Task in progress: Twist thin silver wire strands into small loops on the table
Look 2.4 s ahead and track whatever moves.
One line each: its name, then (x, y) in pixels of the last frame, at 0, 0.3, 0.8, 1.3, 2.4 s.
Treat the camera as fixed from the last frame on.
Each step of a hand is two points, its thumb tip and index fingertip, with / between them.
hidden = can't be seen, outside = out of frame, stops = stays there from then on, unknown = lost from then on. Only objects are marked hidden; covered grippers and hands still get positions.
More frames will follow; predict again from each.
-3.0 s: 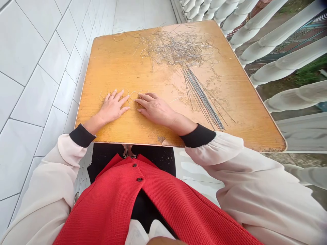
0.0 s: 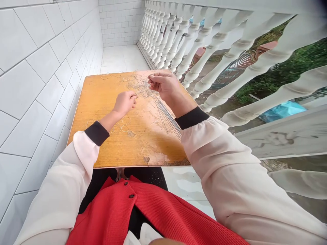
thin silver wire strand: (143, 89) (132, 100) (130, 98) (125, 119) (120, 124)
left hand: (136, 97)/(138, 100) (129, 92)/(131, 96) (114, 102)/(118, 107) (122, 107)/(124, 121) (119, 112)/(123, 117)
right hand: (148, 78)/(150, 80) (134, 102)/(135, 101) (150, 88)/(147, 83) unknown

